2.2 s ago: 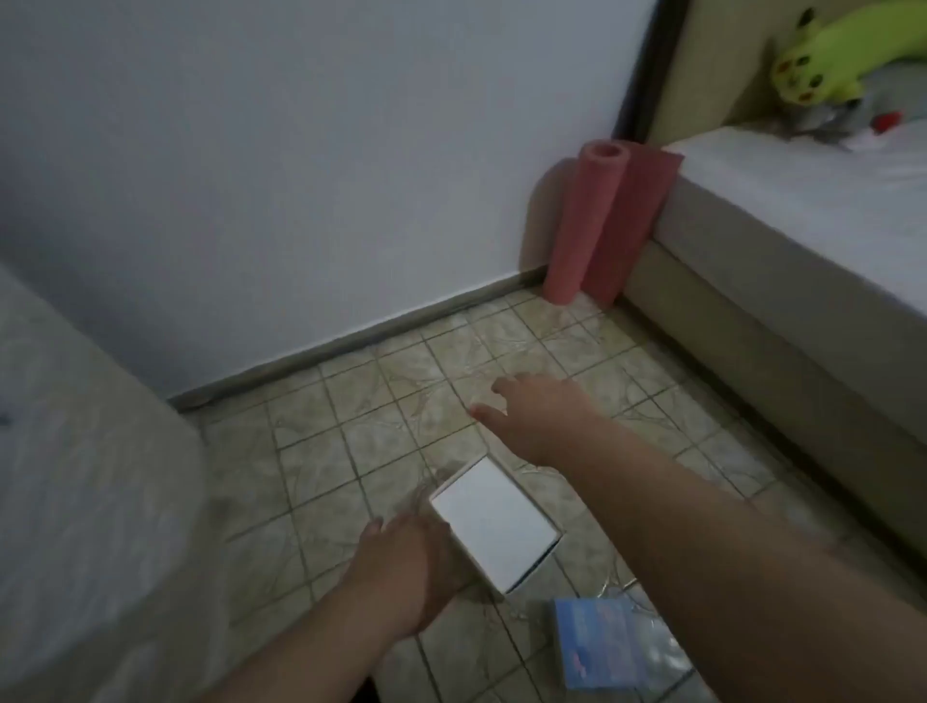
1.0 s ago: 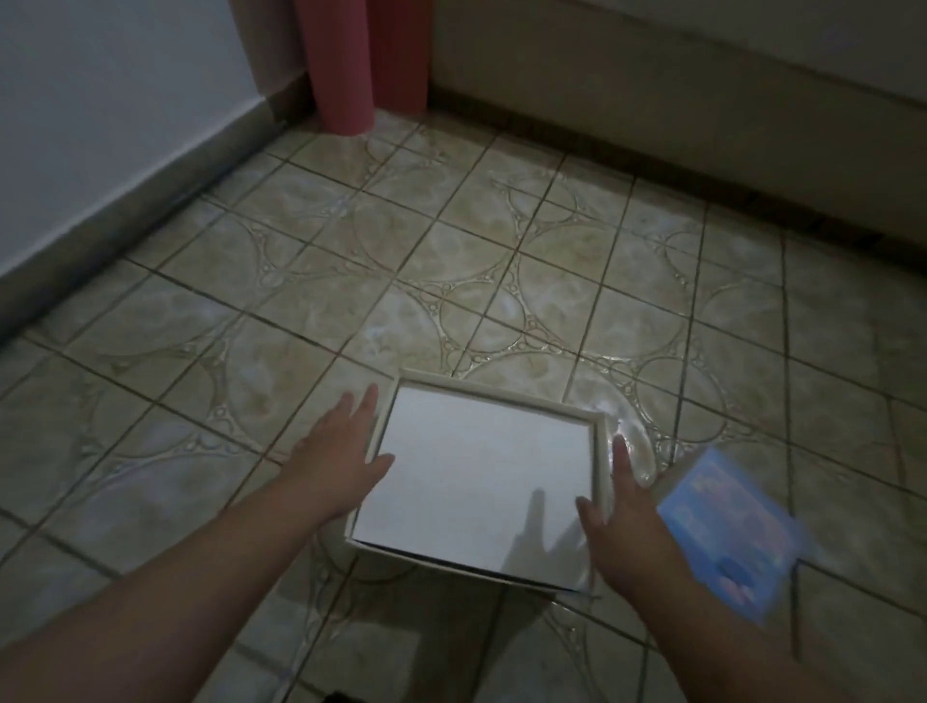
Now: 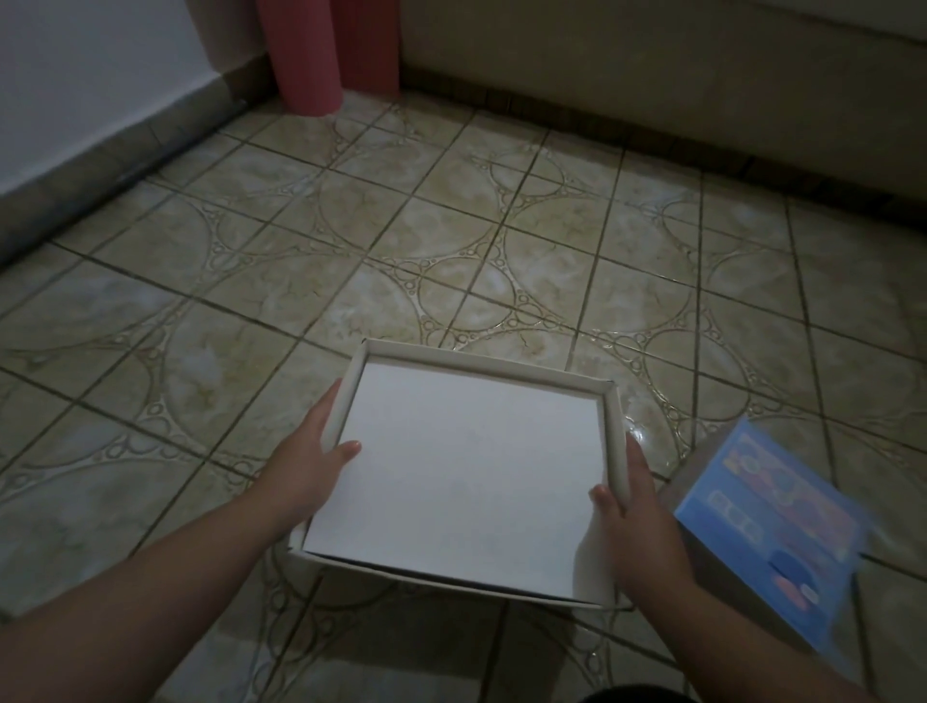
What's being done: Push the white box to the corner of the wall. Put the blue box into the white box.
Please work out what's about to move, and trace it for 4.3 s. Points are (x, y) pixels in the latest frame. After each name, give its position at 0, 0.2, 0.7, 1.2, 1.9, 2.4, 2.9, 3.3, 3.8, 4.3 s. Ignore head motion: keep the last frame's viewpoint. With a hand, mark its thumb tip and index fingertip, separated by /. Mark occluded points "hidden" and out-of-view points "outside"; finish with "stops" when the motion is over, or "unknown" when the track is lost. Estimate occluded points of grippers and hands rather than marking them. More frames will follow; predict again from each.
white cardboard box: (468, 474) (471, 472) (421, 458) outside outside outside outside stops
left hand: (358, 436)/(338, 373) (357, 437)/(340, 414) (237, 447)/(214, 383) unknown
right hand: (596, 484)/(627, 430) (596, 489)/(612, 463) (535, 460)/(545, 416) outside outside outside outside outside outside (857, 578)/outside

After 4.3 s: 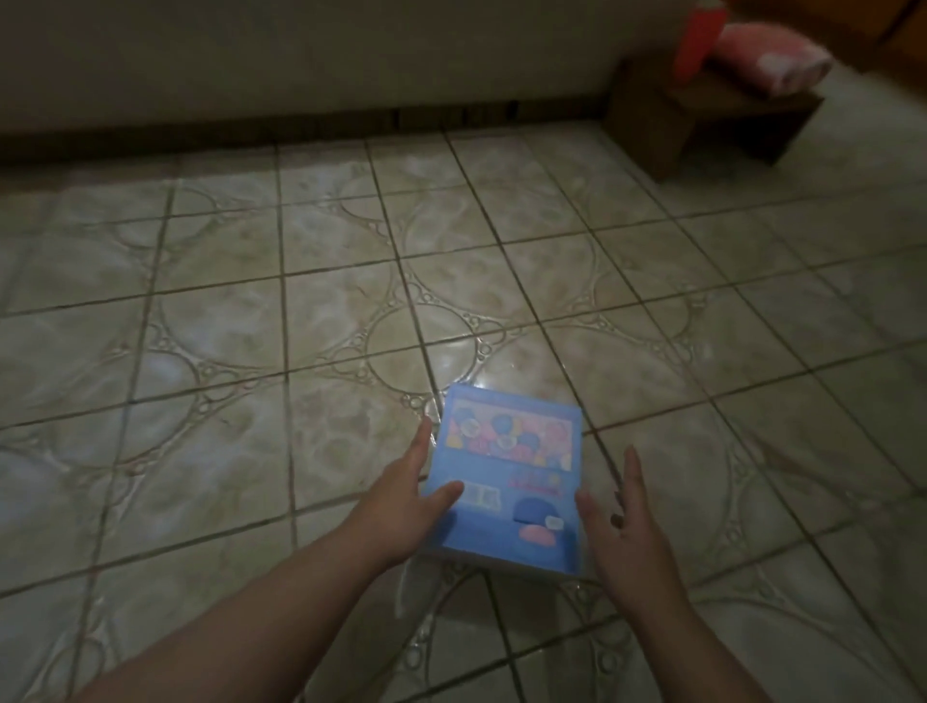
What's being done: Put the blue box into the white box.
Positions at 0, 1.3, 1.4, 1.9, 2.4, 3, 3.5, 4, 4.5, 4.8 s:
blue printed box: (507, 481) outside outside hidden hidden hidden hidden hidden hidden hidden
left hand: (464, 477)/(427, 408) outside outside unknown
right hand: (574, 490)/(627, 442) (86, 541)/(80, 411) outside unknown

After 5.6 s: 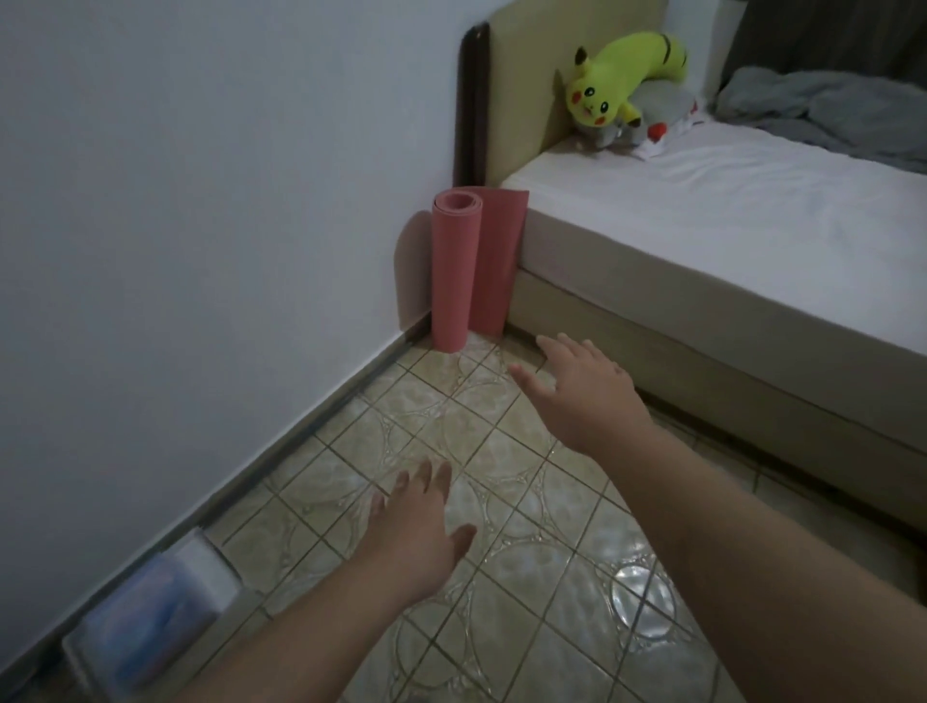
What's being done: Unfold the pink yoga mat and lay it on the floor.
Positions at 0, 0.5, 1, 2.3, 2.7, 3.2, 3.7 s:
pink yoga mat: (471, 268) (471, 268) (471, 268) (460, 269) (465, 273) (499, 277) (573, 338)
left hand: (474, 514)/(443, 449) (480, 227)/(455, 197) (491, 219)/(474, 205) (451, 197)/(451, 193) (460, 192)/(463, 192) (496, 195)/(505, 188) (574, 241)/(593, 230)
right hand: (512, 362)/(540, 331) (514, 336)/(531, 337) (498, 172)/(512, 187) (472, 207)/(472, 196) (486, 209)/(480, 199) (532, 207)/(549, 182) (627, 260)/(639, 243)

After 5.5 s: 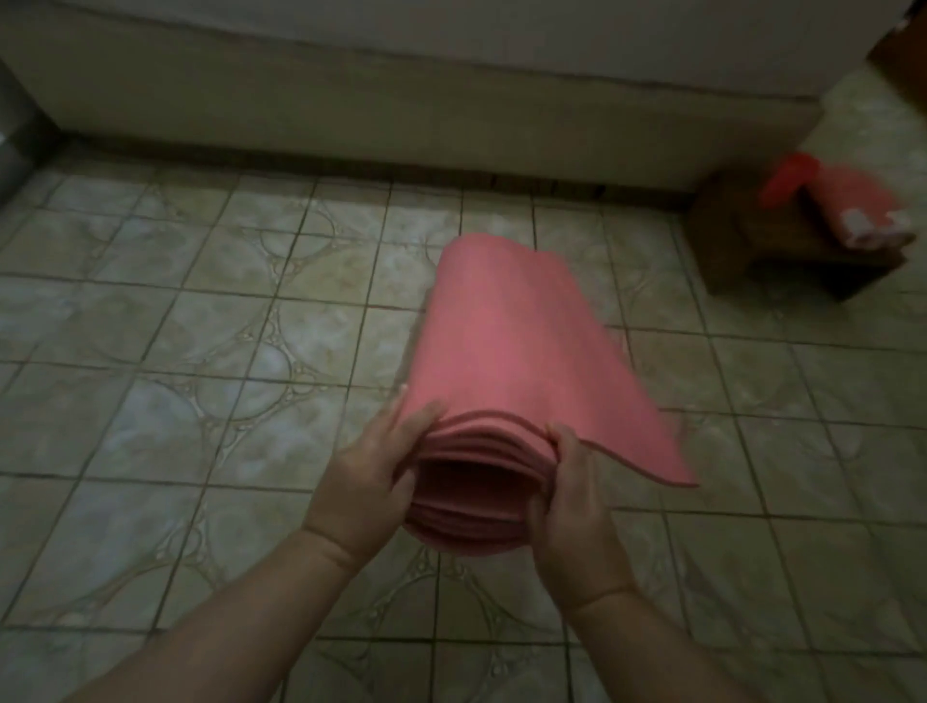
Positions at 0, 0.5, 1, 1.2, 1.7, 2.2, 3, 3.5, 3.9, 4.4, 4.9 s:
pink yoga mat: (504, 384) (485, 440) (496, 464) (500, 467) (457, 484) (423, 457) (408, 450) (408, 448) (398, 452) (362, 465) (390, 467)
right hand: (534, 489)/(545, 419) (402, 622)/(429, 567) (492, 597)/(525, 524) (585, 533)/(627, 511) (456, 487)/(453, 443) (451, 520)/(490, 459) (467, 532)/(510, 458) (483, 519)/(539, 451) (474, 523)/(526, 449) (459, 542)/(505, 463) (527, 499)/(573, 450)

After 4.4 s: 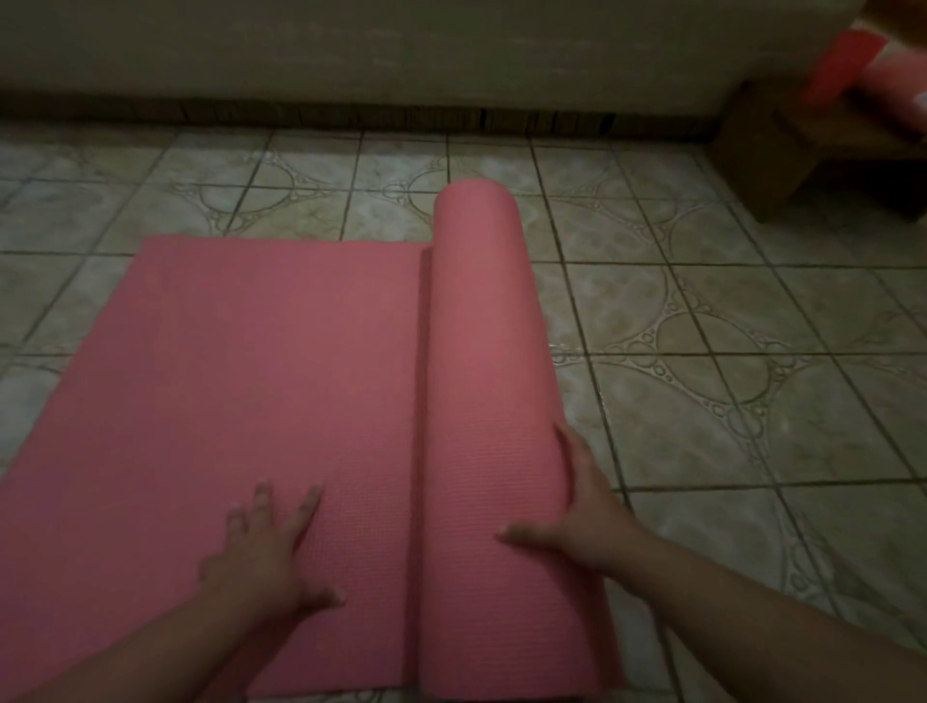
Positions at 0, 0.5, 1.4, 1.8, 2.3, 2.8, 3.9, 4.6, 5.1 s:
pink yoga mat: (330, 442) (375, 444) (318, 454) (343, 457) (369, 449) (360, 444) (380, 454) (358, 462) (380, 458)
left hand: (352, 595)/(314, 476) (410, 554)/(372, 455) (257, 621)/(236, 490) (307, 551)/(262, 476) (466, 575)/(422, 472) (434, 603)/(405, 474) (437, 593)/(413, 472) (360, 571)/(351, 471) (442, 579)/(417, 460)
right hand: (497, 546)/(550, 421) (598, 467)/(651, 391) (470, 509)/(537, 403) (553, 502)/(572, 411) (537, 503)/(591, 404) (529, 505)/(583, 393) (600, 497)/(661, 419) (569, 508)/(642, 438) (607, 533)/(639, 449)

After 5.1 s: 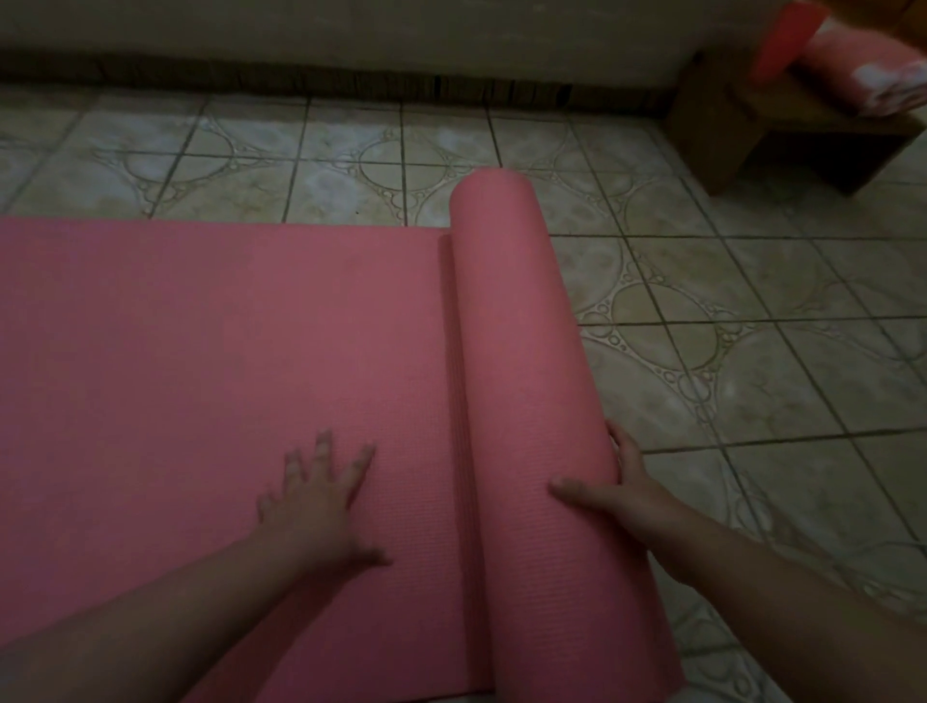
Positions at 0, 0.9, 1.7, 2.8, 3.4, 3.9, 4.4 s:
pink yoga mat: (326, 435) (328, 439) (330, 428) (389, 427) (396, 437) (410, 432) (406, 438)
left hand: (396, 554)/(369, 437) (426, 524)/(413, 446) (403, 555)/(396, 438) (417, 550)/(406, 433) (418, 521)/(395, 435) (448, 569)/(438, 451) (443, 555)/(417, 449)
right hand: (554, 495)/(591, 415) (550, 450)/(569, 392) (504, 486)/(563, 367) (604, 484)/(636, 416) (685, 439)/(685, 424) (641, 492)/(669, 418) (673, 485)/(706, 416)

